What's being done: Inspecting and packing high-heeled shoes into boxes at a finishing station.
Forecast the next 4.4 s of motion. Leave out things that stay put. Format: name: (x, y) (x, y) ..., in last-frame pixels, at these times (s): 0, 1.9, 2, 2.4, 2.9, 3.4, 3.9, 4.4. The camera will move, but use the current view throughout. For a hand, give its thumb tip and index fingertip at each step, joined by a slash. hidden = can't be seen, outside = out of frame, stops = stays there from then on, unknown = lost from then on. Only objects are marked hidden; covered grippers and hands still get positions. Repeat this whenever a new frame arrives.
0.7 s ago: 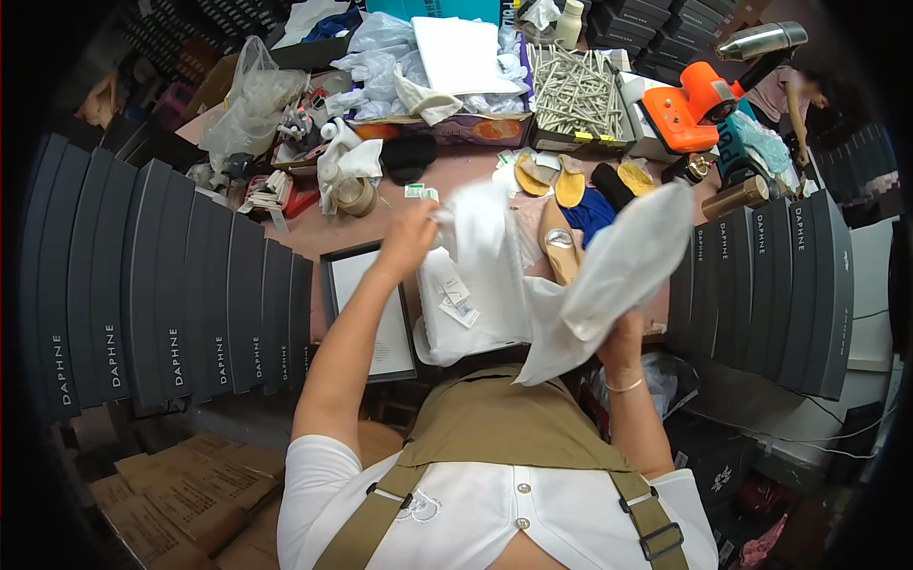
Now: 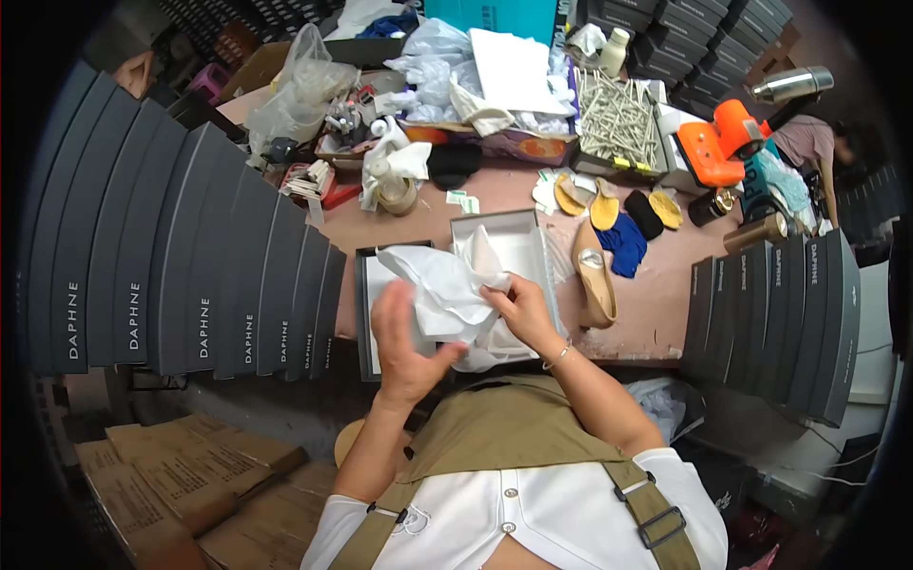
shoe wrapped in white dust bag: (482, 256) (482, 256) (482, 256) (482, 256) (489, 284) (536, 290) (509, 305) hidden
beige high-heeled shoe: (593, 274) (582, 303) (580, 312) (618, 287) (612, 282) (612, 282) (609, 287) (583, 253)
white dust bag: (439, 291) (589, 289) (580, 303) (618, 287) (607, 288) (607, 288) (613, 288) (582, 260)
left hand: (440, 304)/(427, 277) (575, 392)/(601, 377) (578, 417)/(605, 401) (451, 363)/(461, 380) (417, 339)/(430, 338) (478, 367)/(489, 345) (521, 334)/(504, 297) (531, 287)/(563, 305)
right hand: (480, 291)/(482, 292) (613, 342)/(606, 318) (618, 350)/(614, 324) (569, 341)/(573, 325) (497, 318)/(501, 297) (492, 327)/(489, 303) (601, 297)/(602, 287) (589, 314)/(573, 300)

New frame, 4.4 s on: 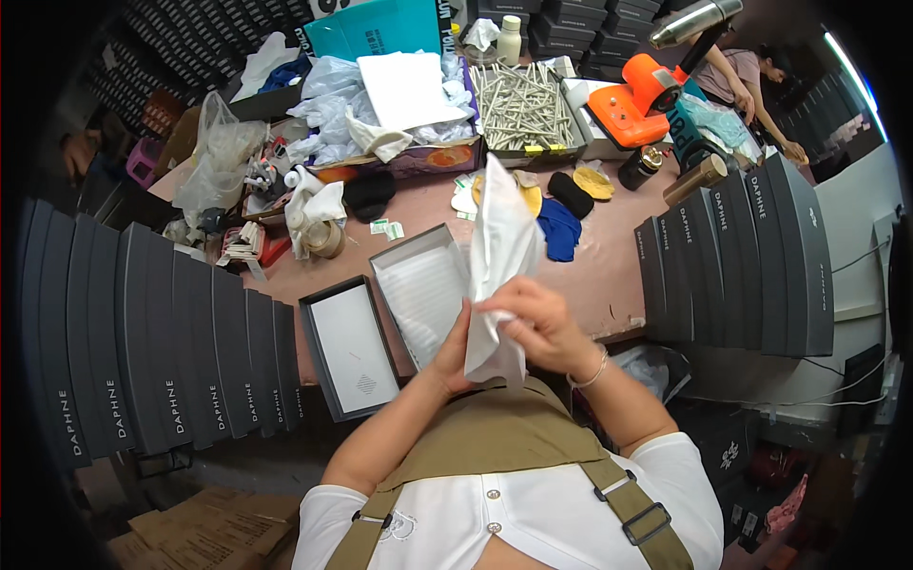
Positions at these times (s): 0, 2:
white ribbed foam sheet: (428, 292) (419, 317)
left hand: (461, 301)/(500, 309) (392, 375)/(382, 368)
right hand: (509, 320)/(488, 310) (417, 339)/(413, 306)

